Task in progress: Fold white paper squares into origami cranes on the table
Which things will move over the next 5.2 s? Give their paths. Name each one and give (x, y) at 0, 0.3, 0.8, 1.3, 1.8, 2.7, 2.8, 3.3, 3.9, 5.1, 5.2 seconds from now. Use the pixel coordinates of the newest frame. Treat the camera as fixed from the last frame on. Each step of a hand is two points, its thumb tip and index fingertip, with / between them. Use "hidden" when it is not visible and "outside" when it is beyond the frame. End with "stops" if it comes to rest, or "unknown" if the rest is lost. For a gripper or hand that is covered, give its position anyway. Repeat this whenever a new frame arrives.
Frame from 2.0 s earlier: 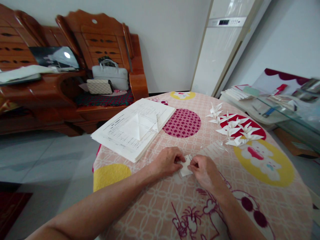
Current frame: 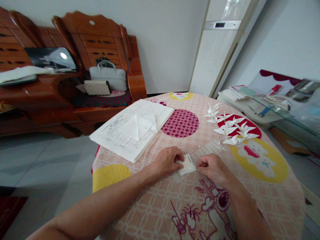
left hand: (180, 165)/(182, 162) (180, 165)/(183, 162) (180, 165)/(183, 162) (180, 166)/(182, 162) (180, 166)/(182, 162) (178, 163)/(185, 153) (180, 165)/(184, 156) (182, 165)/(180, 163) (185, 158)/(181, 160) (185, 174)/(181, 173) (185, 172)/(180, 173)
right hand: (201, 169)/(198, 172) (197, 166)/(195, 169) (195, 167)/(194, 170) (200, 168)/(197, 169) (198, 168)/(197, 168) (193, 167)/(194, 162) (192, 167)/(194, 162) (192, 169)/(194, 169) (193, 163)/(197, 166) (192, 175)/(189, 173) (192, 176)/(189, 172)

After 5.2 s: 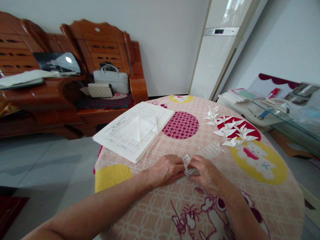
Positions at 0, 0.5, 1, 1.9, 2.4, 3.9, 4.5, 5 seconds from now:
left hand: (185, 173)/(181, 174) (182, 168)/(182, 172) (181, 166)/(181, 170) (177, 173)/(183, 177) (177, 173)/(181, 177) (182, 177)/(187, 177) stops
right hand: (192, 176)/(189, 173) (192, 167)/(190, 174) (190, 165)/(190, 171) (189, 165)/(189, 170) (189, 165)/(188, 170) (195, 166)/(194, 169) (195, 167)/(195, 170) (197, 167)/(197, 169)

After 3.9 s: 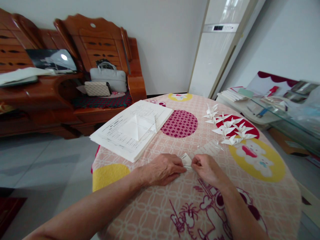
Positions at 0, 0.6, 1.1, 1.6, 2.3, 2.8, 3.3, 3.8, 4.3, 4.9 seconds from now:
small folded white paper: (186, 161) (186, 161) (187, 161) (186, 162) (185, 162) (181, 149) (184, 150) (182, 153) (183, 174) (184, 174)
right hand: (194, 165)/(193, 168) (194, 165)/(194, 169) (196, 165)/(196, 167) (199, 165)/(198, 167) (193, 168)/(196, 170) (186, 156)/(190, 161) (180, 159)/(184, 165) (181, 165)/(183, 168) (191, 166)/(188, 169) (190, 169)/(185, 170)

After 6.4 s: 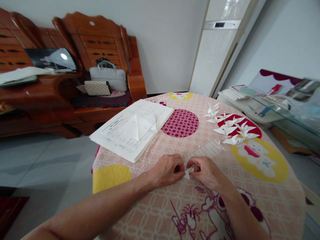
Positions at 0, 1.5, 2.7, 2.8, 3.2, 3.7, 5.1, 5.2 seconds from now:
left hand: (183, 173)/(182, 175) (183, 171)/(181, 173) (169, 171)/(174, 174) (170, 171)/(173, 173) (171, 171)/(172, 173) (173, 170)/(171, 172) (171, 170)/(173, 170) (173, 170)/(174, 167)

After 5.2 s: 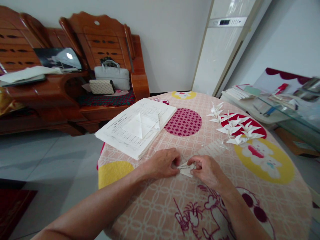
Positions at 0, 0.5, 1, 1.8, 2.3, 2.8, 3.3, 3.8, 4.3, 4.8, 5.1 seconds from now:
small folded white paper: (186, 169) (186, 169) (189, 171) (191, 170) (191, 169) (190, 169) (191, 169) (192, 169) (190, 171) (189, 168) (192, 158)
left hand: (176, 169)/(177, 166) (175, 168)/(177, 165) (185, 172)/(191, 180) (183, 173)/(188, 180) (182, 175)/(188, 182) (182, 173)/(190, 180) (181, 174)/(192, 181) (183, 176)/(193, 180) (186, 171)/(197, 167) (186, 171)/(187, 164) (192, 162)/(185, 160)
right hand: (195, 171)/(188, 166) (194, 171)/(188, 166) (194, 172)/(187, 167) (195, 173)/(189, 169) (199, 176)/(193, 180) unknown

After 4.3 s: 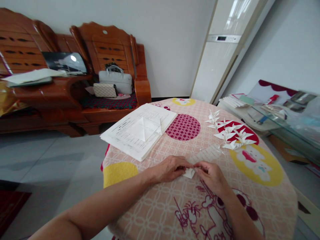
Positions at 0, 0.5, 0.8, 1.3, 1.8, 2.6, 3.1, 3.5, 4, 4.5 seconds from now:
small folded white paper: (190, 173) (188, 170) (191, 160) (195, 149) (196, 148) (195, 151) (192, 154) (191, 160) (193, 152) (192, 157)
left hand: (186, 173)/(196, 169) (185, 173)/(186, 166) (191, 165)/(185, 162) (194, 148)/(186, 155) (195, 149)/(189, 155) (195, 148)/(190, 158) (192, 139)/(190, 153) (196, 150)/(189, 156) (194, 146)/(190, 151) (187, 152)/(188, 153)
right hand: (196, 169)/(193, 169) (194, 172)/(195, 172) (195, 160)/(196, 165) (196, 146)/(195, 151) (197, 145)/(197, 152) (197, 147)/(196, 153) (197, 146)/(194, 155) (194, 147)/(193, 158) (197, 148)/(194, 154) (195, 153)/(193, 155)

